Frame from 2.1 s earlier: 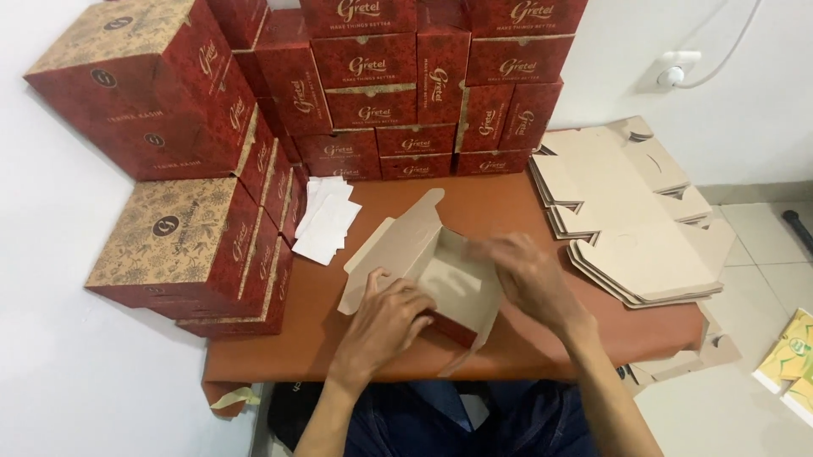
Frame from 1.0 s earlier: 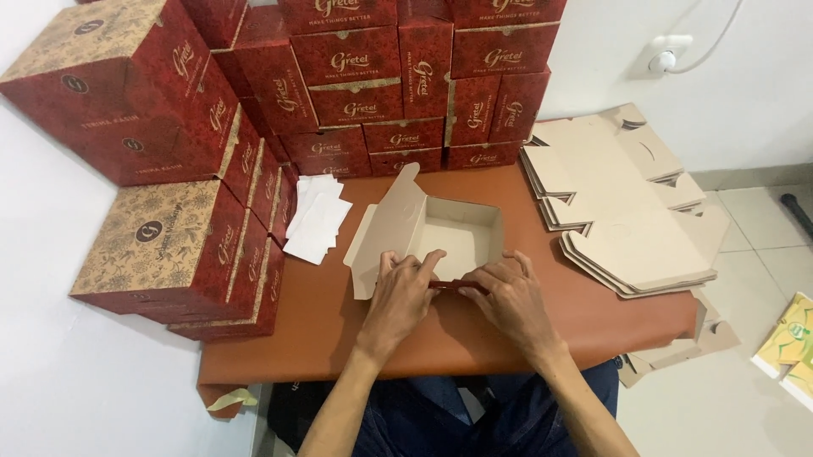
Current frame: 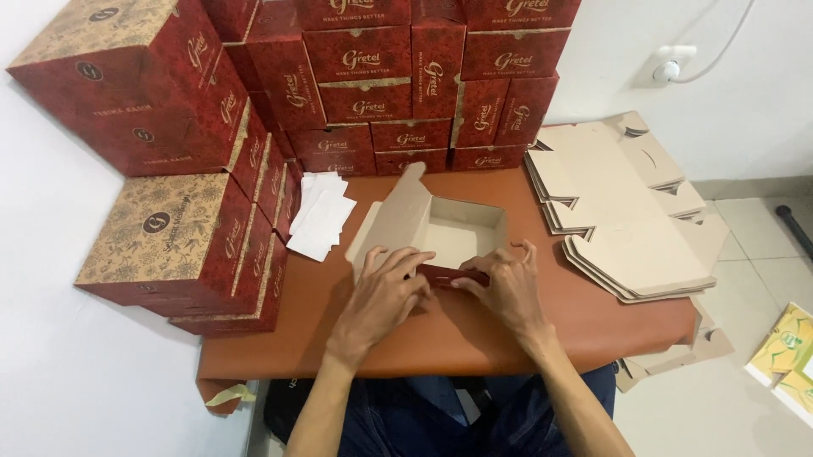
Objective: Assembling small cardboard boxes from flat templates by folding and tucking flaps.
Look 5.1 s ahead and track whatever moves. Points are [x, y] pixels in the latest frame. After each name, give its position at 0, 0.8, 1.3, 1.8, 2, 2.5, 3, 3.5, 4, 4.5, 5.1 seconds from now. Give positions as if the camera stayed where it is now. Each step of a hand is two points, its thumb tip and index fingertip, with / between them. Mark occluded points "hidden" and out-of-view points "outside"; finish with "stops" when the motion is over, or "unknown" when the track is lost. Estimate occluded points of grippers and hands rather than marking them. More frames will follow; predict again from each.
small red cardboard box with tan patterned lid: [442, 237] [441, 235] [442, 236] [443, 237] [441, 248] [452, 257] [449, 255] [457, 254] [446, 257] [451, 268] [450, 261]
left hand: [415, 295]/[424, 292] [436, 276]/[439, 268] [437, 277]/[441, 272] [441, 279]/[443, 276] [441, 289]/[439, 294] [399, 255]/[419, 251] [377, 198]/[377, 192] [383, 227]/[375, 200] [396, 246]/[396, 216] [401, 265]/[404, 215] [400, 250]/[406, 213]
right hand: [461, 282]/[464, 272] [460, 283]/[461, 271] [459, 283]/[461, 271] [457, 283]/[461, 265] [485, 248]/[491, 232] [503, 279]/[507, 267] [513, 208]/[520, 196] [525, 236]/[539, 181] [508, 252]/[515, 219] [494, 269]/[503, 224] [501, 254]/[505, 221]

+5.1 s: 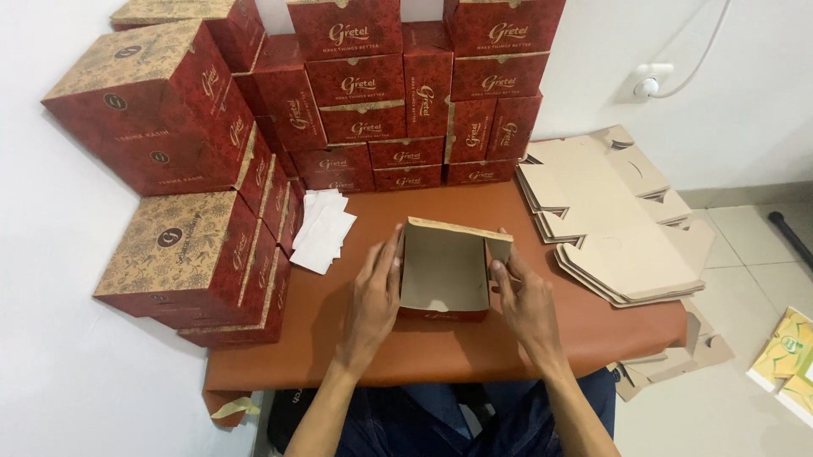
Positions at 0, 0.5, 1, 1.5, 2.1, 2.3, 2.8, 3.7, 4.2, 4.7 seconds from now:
left hand: [398, 260]/[403, 226] [402, 276]/[400, 237] [402, 284]/[401, 239] [408, 290]/[407, 249] [408, 296]/[410, 263] [410, 293]/[418, 268] [412, 303]/[419, 277] [420, 304]/[426, 282] stops
right hand: [494, 262]/[497, 232] [487, 272]/[499, 226] [490, 281]/[487, 240] [490, 284]/[490, 243] [499, 306]/[478, 264] [491, 307]/[469, 268] [484, 302]/[468, 286] [474, 317]/[476, 275] [478, 312]/[466, 292] [474, 315]/[467, 285]

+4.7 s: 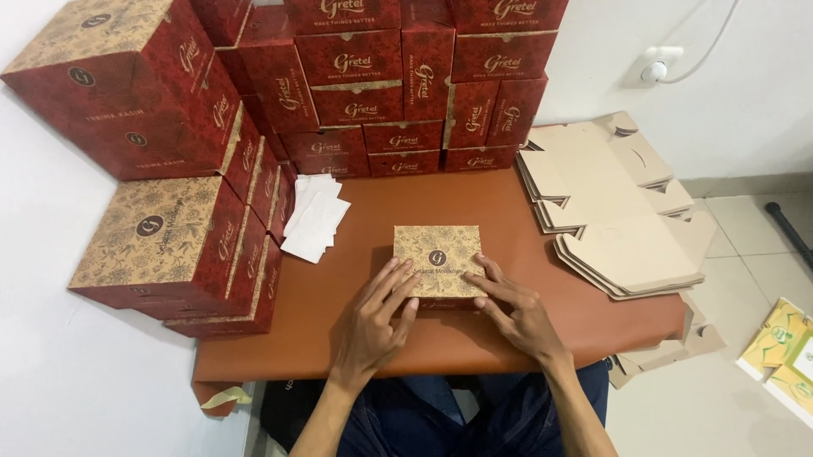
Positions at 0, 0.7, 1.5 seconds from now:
small red cardboard box with tan patterned lid: [440, 267] [421, 260] [432, 263]
left hand: [417, 299]/[421, 275] [446, 322]/[388, 241] [448, 326]/[378, 245]
right hand: [472, 306]/[465, 276] [443, 302]/[441, 281] [446, 325]/[435, 287]

